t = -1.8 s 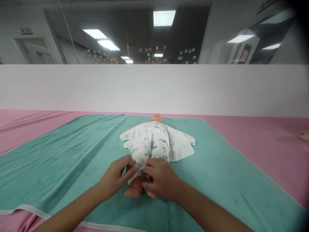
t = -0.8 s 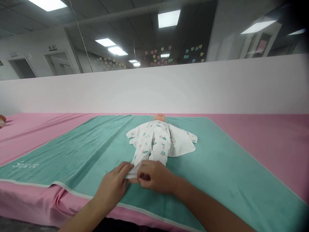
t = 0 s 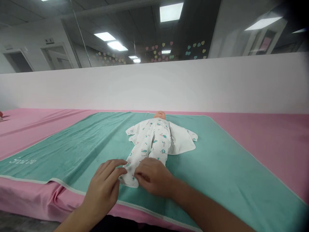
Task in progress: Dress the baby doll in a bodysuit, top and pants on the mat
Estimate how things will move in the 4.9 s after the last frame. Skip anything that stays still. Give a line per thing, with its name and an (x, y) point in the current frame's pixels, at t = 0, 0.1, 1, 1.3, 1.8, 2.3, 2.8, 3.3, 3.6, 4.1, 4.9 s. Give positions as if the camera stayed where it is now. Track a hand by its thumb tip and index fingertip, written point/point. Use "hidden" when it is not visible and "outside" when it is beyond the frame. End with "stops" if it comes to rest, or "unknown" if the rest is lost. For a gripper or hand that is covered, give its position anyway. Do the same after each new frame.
white patterned baby pants: (150, 148) (150, 146) (153, 146) (153, 147) (152, 146) (150, 148) (147, 156) (150, 156) (149, 156) (158, 154) (150, 160)
left hand: (117, 176)/(128, 175) (124, 182)/(134, 179) (150, 178)/(150, 178) (151, 174)/(154, 169) (150, 168)/(155, 169) (139, 171)/(142, 172) (141, 191)/(149, 187) (138, 165)/(141, 169) (138, 148)/(140, 146) (150, 151)/(152, 147) (137, 137)/(133, 140)
right hand: (137, 176)/(138, 179) (147, 158)/(149, 163) (160, 170)/(166, 171) (159, 180)/(162, 183) (158, 160)/(163, 171) (157, 151)/(163, 167) (170, 138)/(171, 148) (168, 140)/(168, 147) (166, 140)/(169, 133) unknown

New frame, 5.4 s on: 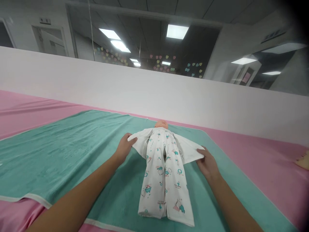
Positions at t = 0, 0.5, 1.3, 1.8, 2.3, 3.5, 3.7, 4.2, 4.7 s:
white patterned baby pants: (164, 173) (164, 173) (164, 173) (164, 173) (164, 173) (164, 173) (164, 173) (164, 173) (166, 179)
white patterned baby top: (168, 139) (163, 135) (163, 140) (167, 140) (165, 140) (162, 141) (162, 140) (163, 142) (162, 143)
left hand: (137, 138)/(134, 140) (152, 150)/(154, 147) (149, 144)/(147, 149) (171, 142)/(167, 149) (168, 156)/(172, 156) (149, 152)/(144, 159) (147, 152)/(142, 159) (147, 154)/(140, 164) (150, 178)/(141, 181)
right hand: (198, 149)/(200, 149) (179, 137)/(181, 135) (178, 145)/(173, 140) (173, 147)/(174, 138) (172, 148)/(170, 140) (158, 156)/(158, 147) (163, 155)/(158, 153) (162, 159)/(157, 160) (153, 195)/(162, 201)

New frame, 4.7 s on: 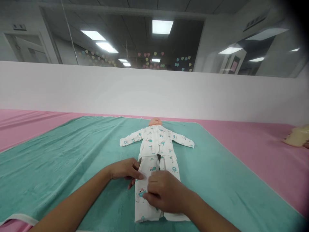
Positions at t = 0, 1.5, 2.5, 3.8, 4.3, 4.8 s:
white patterned baby pants: (158, 177) (161, 184) stops
left hand: (144, 178)/(136, 183) (147, 176)/(151, 182) (126, 135)/(121, 135) unknown

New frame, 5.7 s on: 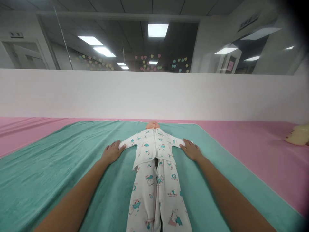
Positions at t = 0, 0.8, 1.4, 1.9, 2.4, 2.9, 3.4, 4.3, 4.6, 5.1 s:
left hand: (125, 146)/(121, 142) (126, 147)/(121, 142) (148, 149)/(146, 138) (144, 146)/(143, 138) (151, 129)/(152, 131) (151, 129)/(151, 130) (153, 129)/(154, 130) (154, 129)/(153, 128) stops
right hand: (182, 145)/(184, 139) (182, 145)/(185, 139) (183, 145)/(184, 140) (184, 142)/(184, 137) (154, 128)/(156, 130) (159, 129)/(158, 130) (156, 127)/(156, 130) (156, 129)/(154, 129) (155, 131)/(154, 129) (152, 132)/(153, 127)

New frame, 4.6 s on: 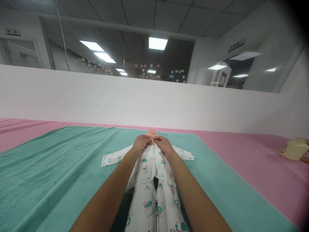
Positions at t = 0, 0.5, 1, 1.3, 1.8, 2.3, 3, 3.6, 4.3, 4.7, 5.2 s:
left hand: (153, 140)/(151, 138) (152, 141)/(150, 137) (150, 142)/(149, 137) (151, 142)/(150, 138) (150, 143)/(153, 142) (147, 142)/(152, 142) (149, 140)/(152, 143) (149, 142)/(150, 145) (151, 141)/(149, 143) (150, 144)/(152, 140) (149, 142)/(150, 140)

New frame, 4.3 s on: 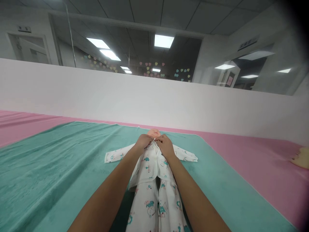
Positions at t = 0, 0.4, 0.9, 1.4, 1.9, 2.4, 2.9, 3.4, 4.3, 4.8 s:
left hand: (154, 140)/(152, 142) (153, 142)/(155, 139) (152, 141)/(154, 139) (151, 141)/(154, 141) (149, 153)/(154, 149) (148, 156)/(154, 152) (148, 156)/(154, 151) (148, 155)/(153, 151) (149, 157)/(156, 153) (148, 157)/(154, 151)
right hand: (159, 140)/(154, 141) (160, 140)/(155, 139) (159, 140)/(154, 140) (157, 146)/(155, 142) (155, 165)/(152, 154) (155, 166)/(152, 155) (154, 167)/(153, 155) (156, 166)/(154, 153) (159, 167)/(155, 154) (161, 166)/(154, 158)

